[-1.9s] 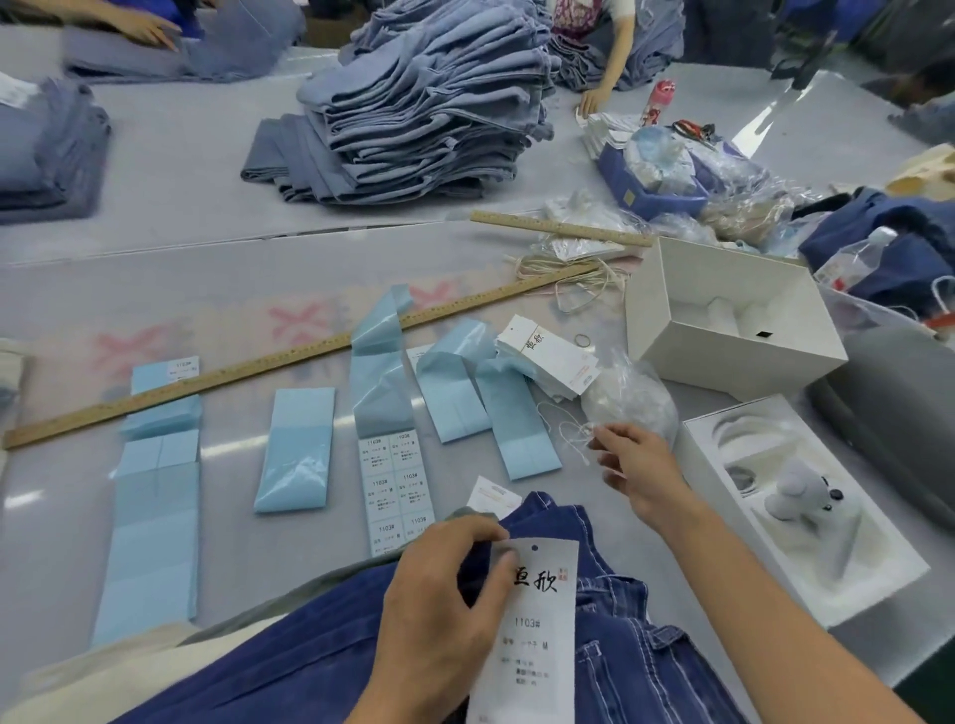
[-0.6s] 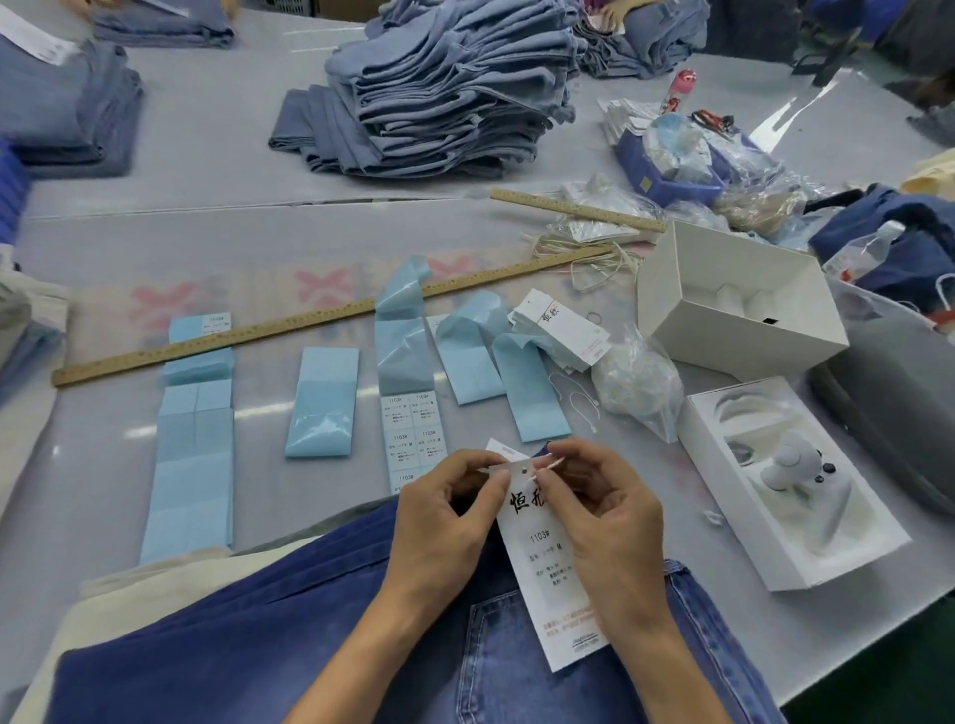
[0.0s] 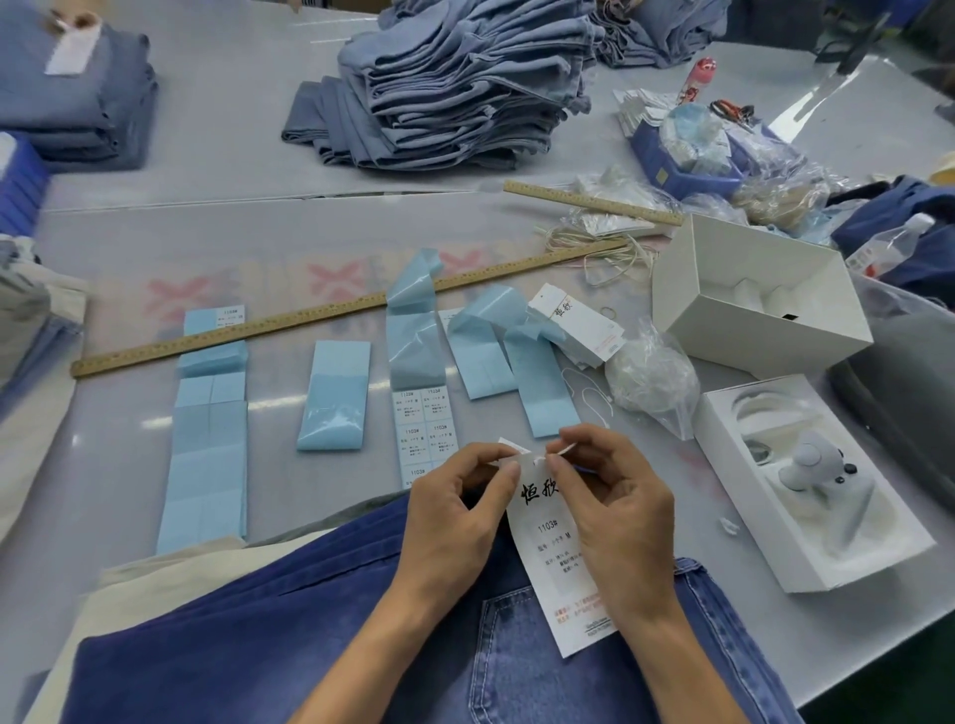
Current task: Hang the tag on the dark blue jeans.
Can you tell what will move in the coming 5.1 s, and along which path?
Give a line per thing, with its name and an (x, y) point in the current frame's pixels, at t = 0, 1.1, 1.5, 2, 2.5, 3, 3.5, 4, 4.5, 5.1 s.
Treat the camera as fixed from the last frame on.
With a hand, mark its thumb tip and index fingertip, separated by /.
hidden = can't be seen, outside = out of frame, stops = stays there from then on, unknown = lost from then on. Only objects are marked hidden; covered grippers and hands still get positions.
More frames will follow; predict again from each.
white paper hang tag: (558, 555) (570, 558) (564, 552) (564, 552) (675, 478) hidden hidden hidden hidden hidden
thin white tag string: (558, 452) (552, 453) (549, 451) (524, 423) (618, 426) (820, 471) (789, 543) (761, 609) (709, 588) (705, 591)
left hand: (516, 459)/(525, 452) (540, 461)/(548, 456) (516, 449)/(520, 456) (522, 406)/(526, 409) (607, 412)/(605, 407) (644, 521)/(646, 518) (720, 558)/(704, 553) (700, 544)/(715, 551) (704, 571)/(715, 572) (689, 577)/(698, 586)
right hand: (551, 456)/(563, 433) (546, 459)/(557, 436) (546, 461)/(554, 443) (539, 437)/(530, 399) (603, 444)/(603, 403) (828, 488)/(810, 472) (736, 603)/(740, 601) (725, 578)/(727, 573) (704, 578)/(708, 586) (702, 600)/(704, 590)

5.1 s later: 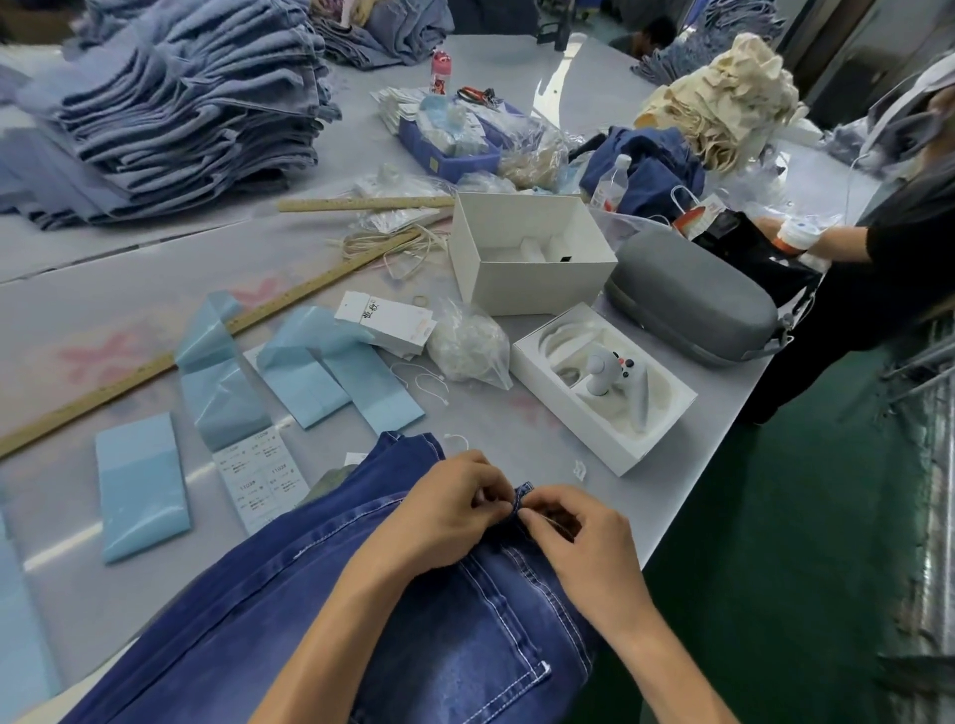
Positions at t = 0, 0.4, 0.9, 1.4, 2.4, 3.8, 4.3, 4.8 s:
thin white tag string: (521, 508) (519, 496) (517, 499) (538, 511) (512, 491) (486, 478) (484, 477) (522, 484)
left hand: (508, 502)/(516, 506) (510, 499)/(524, 483) (513, 497)/(507, 492) (520, 487)/(511, 487) (497, 473)/(501, 468) (457, 432)/(449, 417) (468, 439)/(466, 426) (464, 441)/(460, 428)
right hand: (521, 516)/(517, 507) (521, 497)/(522, 499) (521, 508)/(516, 499) (548, 520)/(541, 511) (512, 496)/(518, 476) (540, 513)/(522, 474) (524, 517)/(510, 503) (547, 497)/(539, 474)

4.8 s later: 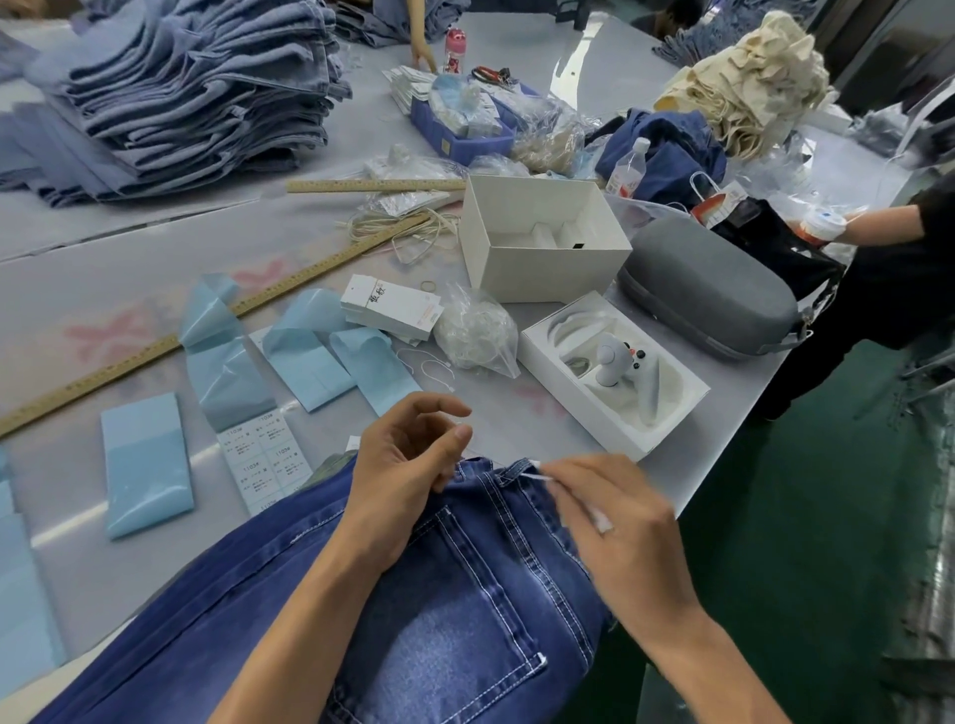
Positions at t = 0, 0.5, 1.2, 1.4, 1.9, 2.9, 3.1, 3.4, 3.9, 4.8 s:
white paper hang tag: (600, 519) (554, 515) (578, 518) (602, 523) (551, 616) (523, 607) (511, 609) (509, 609) (524, 599) (513, 587)
thin white tag string: (525, 475) (481, 468) (486, 472) (482, 460) (501, 485) (511, 482) (503, 485) (499, 493) (517, 486) (518, 480)
left hand: (467, 429)/(463, 415) (465, 427)/(464, 417) (471, 429)/(468, 420) (474, 431)/(469, 420) (487, 448)/(479, 433) (506, 470)/(513, 450) (492, 456)/(508, 440) (494, 447)/(494, 446) (509, 473)/(512, 470) (510, 476)/(500, 456)
right hand: (551, 489)/(543, 464) (513, 552)/(519, 497) (552, 456)/(523, 464) (544, 415)/(519, 422) (527, 512)/(514, 512) (528, 492)/(521, 491) (519, 493)/(516, 493) (500, 540)/(503, 537) (527, 486)/(520, 484) (532, 478)/(517, 480)

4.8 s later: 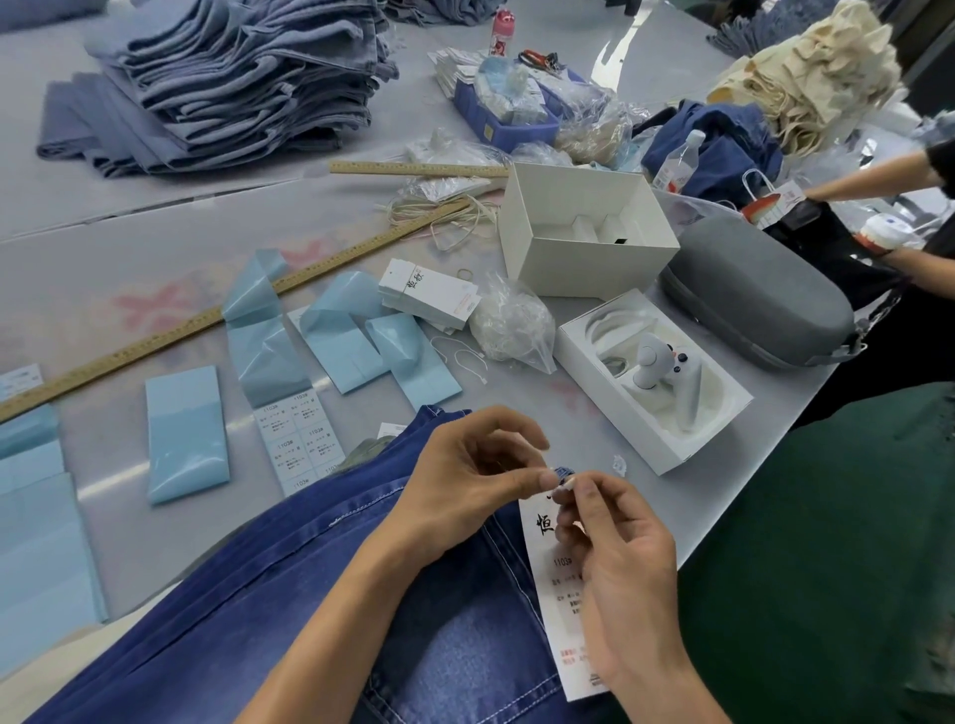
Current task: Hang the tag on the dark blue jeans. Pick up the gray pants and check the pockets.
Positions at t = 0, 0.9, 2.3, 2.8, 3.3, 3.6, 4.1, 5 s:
white paper hang tag: (561, 594) (558, 586) (554, 585) (563, 592) (605, 571) hidden hidden hidden
left hand: (557, 477)/(547, 456) (562, 474)/(557, 447) (562, 476)/(541, 460) (569, 482)/(548, 476) (434, 473)/(437, 482) outside outside outside
right hand: (579, 482)/(562, 481) (582, 469)/(571, 483) (571, 475)/(555, 479) (579, 483)/(563, 478) (610, 457)/(598, 417) (192, 586)/(111, 582) outside outside

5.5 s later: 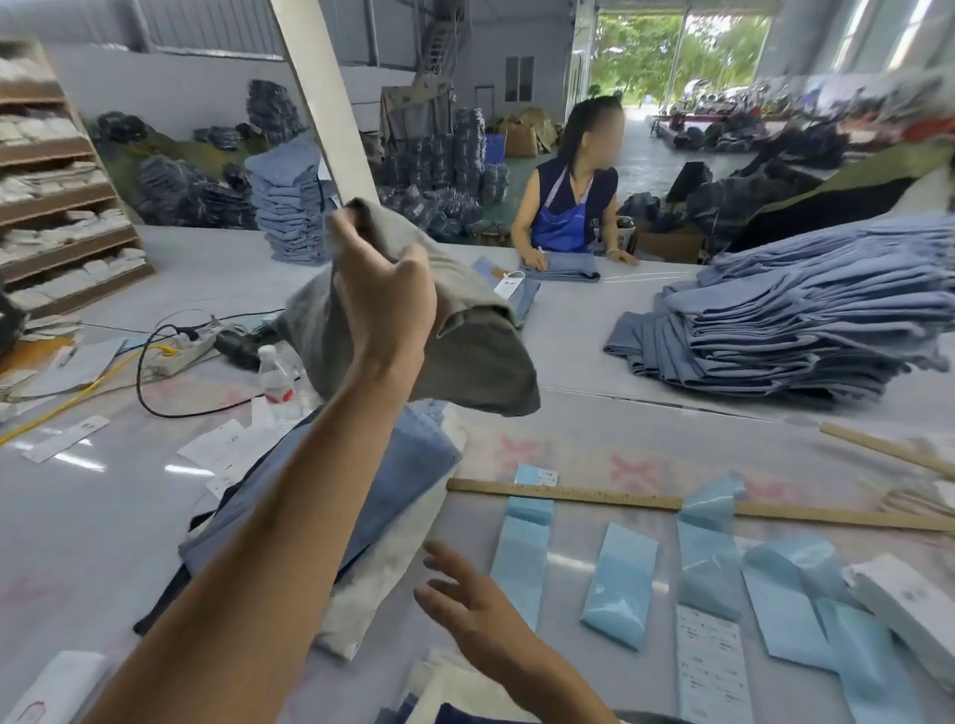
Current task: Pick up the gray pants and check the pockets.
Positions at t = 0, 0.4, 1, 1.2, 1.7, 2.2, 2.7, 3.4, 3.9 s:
gray pants: (433, 328) (576, 547) outside outside outside outside outside outside outside

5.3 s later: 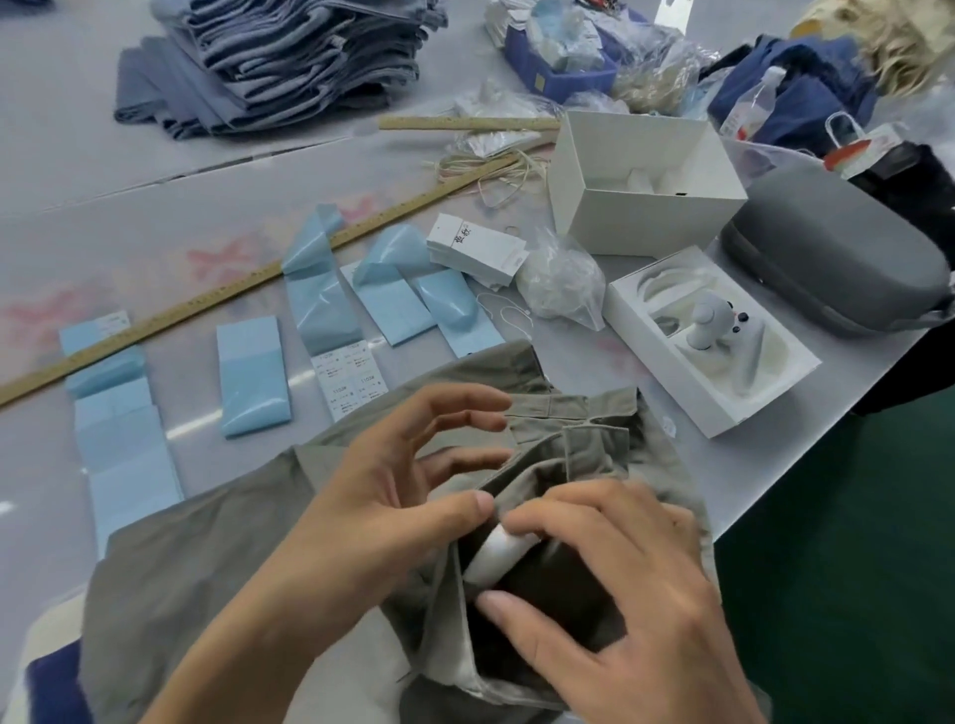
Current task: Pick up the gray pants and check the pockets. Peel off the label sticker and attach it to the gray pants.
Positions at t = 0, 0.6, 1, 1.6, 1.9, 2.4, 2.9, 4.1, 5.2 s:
gray pants: (373, 552) (360, 580) (375, 580) (394, 536) (405, 554) (400, 553) (412, 546) (351, 491) hidden
left hand: (490, 503)/(504, 412) (500, 501)/(507, 419) (508, 496)/(519, 418) (467, 678)/(519, 469) (478, 500)/(496, 371) (591, 482)/(627, 415) (616, 404)/(635, 341) (568, 380)/(556, 382) (289, 359)/(224, 334)
right hand: (481, 596)/(500, 519) (561, 556)/(549, 558) (579, 576)/(590, 575) (674, 547)/(661, 489) (694, 427)/(594, 393) (672, 673)/(661, 413) (718, 509)/(694, 446) (343, 479)/(336, 465) (264, 314)/(259, 304)

